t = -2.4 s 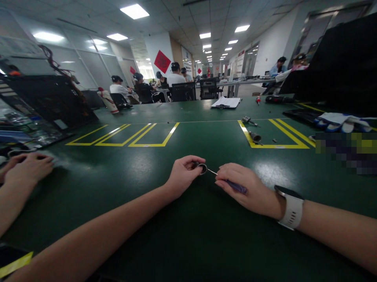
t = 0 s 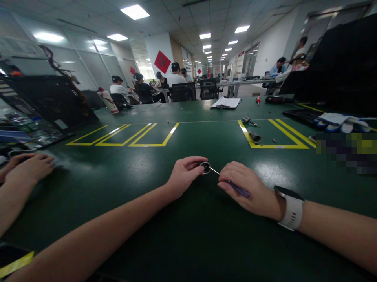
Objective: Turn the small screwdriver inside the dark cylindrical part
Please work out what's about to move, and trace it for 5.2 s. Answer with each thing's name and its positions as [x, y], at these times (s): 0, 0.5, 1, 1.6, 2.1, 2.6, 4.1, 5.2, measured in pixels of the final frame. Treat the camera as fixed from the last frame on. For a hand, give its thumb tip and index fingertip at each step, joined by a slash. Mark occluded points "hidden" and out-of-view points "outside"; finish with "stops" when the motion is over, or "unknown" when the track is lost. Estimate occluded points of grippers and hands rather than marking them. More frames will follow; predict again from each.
dark cylindrical metal part: [204, 168] [203, 168] [203, 169] [199, 163] [201, 164] [200, 153] [206, 154] [201, 152]
small purple-handled screwdriver: [232, 184] [231, 186] [230, 188] [229, 189] [229, 188] [232, 169] [234, 164] [222, 156]
left hand: [206, 169]/[209, 160] [205, 167]/[207, 160] [204, 168]/[207, 161] [203, 167]/[203, 155] [204, 172]/[205, 158] [209, 157]/[201, 150] [215, 155]/[209, 157] [205, 153]/[203, 154]
right hand: [221, 187]/[219, 186] [219, 189]/[217, 188] [219, 191]/[217, 189] [220, 192]/[217, 189] [221, 191]/[217, 189] [224, 172]/[220, 174] [223, 164]/[219, 168] [212, 152]/[208, 159]

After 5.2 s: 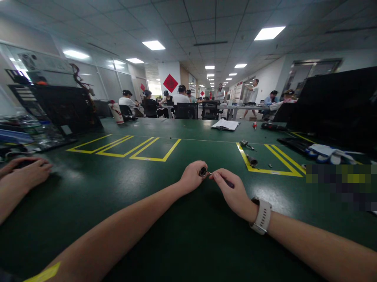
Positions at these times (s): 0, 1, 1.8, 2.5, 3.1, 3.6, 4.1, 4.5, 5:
right hand: [214, 174]/[210, 180] [218, 170]/[216, 181] [216, 171]/[214, 182] [217, 172]/[215, 183] [222, 166]/[219, 175] [221, 167]/[218, 177] [215, 174]/[216, 185] [222, 166]/[219, 177] [216, 172]/[216, 183]

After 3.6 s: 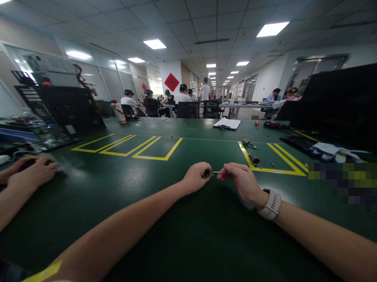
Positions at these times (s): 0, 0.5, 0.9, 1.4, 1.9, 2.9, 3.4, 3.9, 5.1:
right hand: [224, 165]/[221, 175] [217, 172]/[218, 183] [224, 165]/[221, 175] [219, 170]/[218, 181] [225, 163]/[222, 171] [227, 163]/[224, 170] [227, 164]/[226, 172] [230, 162]/[230, 172] [219, 173]/[214, 180]

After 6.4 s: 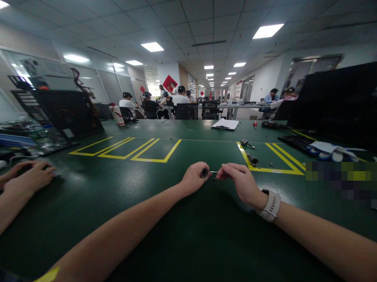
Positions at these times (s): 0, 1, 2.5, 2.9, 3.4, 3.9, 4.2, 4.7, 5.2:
right hand: [221, 166]/[219, 177] [218, 168]/[217, 179] [220, 167]/[220, 179] [222, 168]/[224, 180] [220, 168]/[217, 179] [217, 174]/[212, 181] [217, 176]/[213, 182] [222, 168]/[220, 179] [222, 169]/[219, 177]

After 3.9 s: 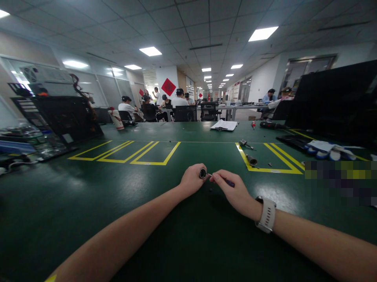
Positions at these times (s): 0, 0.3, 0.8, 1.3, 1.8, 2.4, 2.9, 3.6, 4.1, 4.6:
right hand: [215, 176]/[211, 183] [215, 178]/[212, 184] [220, 170]/[218, 181] [220, 171]/[217, 179] [221, 168]/[219, 175] [221, 170]/[216, 177] [219, 170]/[215, 178] [220, 169]/[216, 177] [221, 169]/[218, 175] [220, 171]/[216, 178]

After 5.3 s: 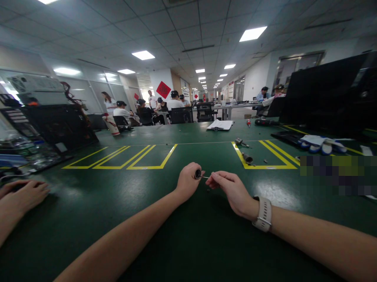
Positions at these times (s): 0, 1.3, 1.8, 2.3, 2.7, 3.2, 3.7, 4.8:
dark cylindrical metal part: [197, 174] [201, 177] [202, 178] [202, 178] [203, 179] [201, 177] [195, 172] [209, 189]
small purple-handled screwdriver: [217, 179] [224, 179] [228, 173] [223, 176] [224, 177] [226, 176] [222, 179] [217, 176]
left hand: [203, 172]/[200, 176] [203, 177]/[203, 178] [204, 178]/[203, 179] [202, 179]/[203, 180] [201, 178]/[203, 181] [199, 176]/[201, 178] [198, 172]/[197, 174] [221, 192]/[213, 191]
right hand: [213, 173]/[210, 181] [220, 168]/[225, 179] [223, 165]/[226, 177] [219, 167]/[219, 180] [218, 168]/[219, 181] [220, 168]/[222, 181] [213, 174]/[218, 188] [213, 179]/[209, 174]

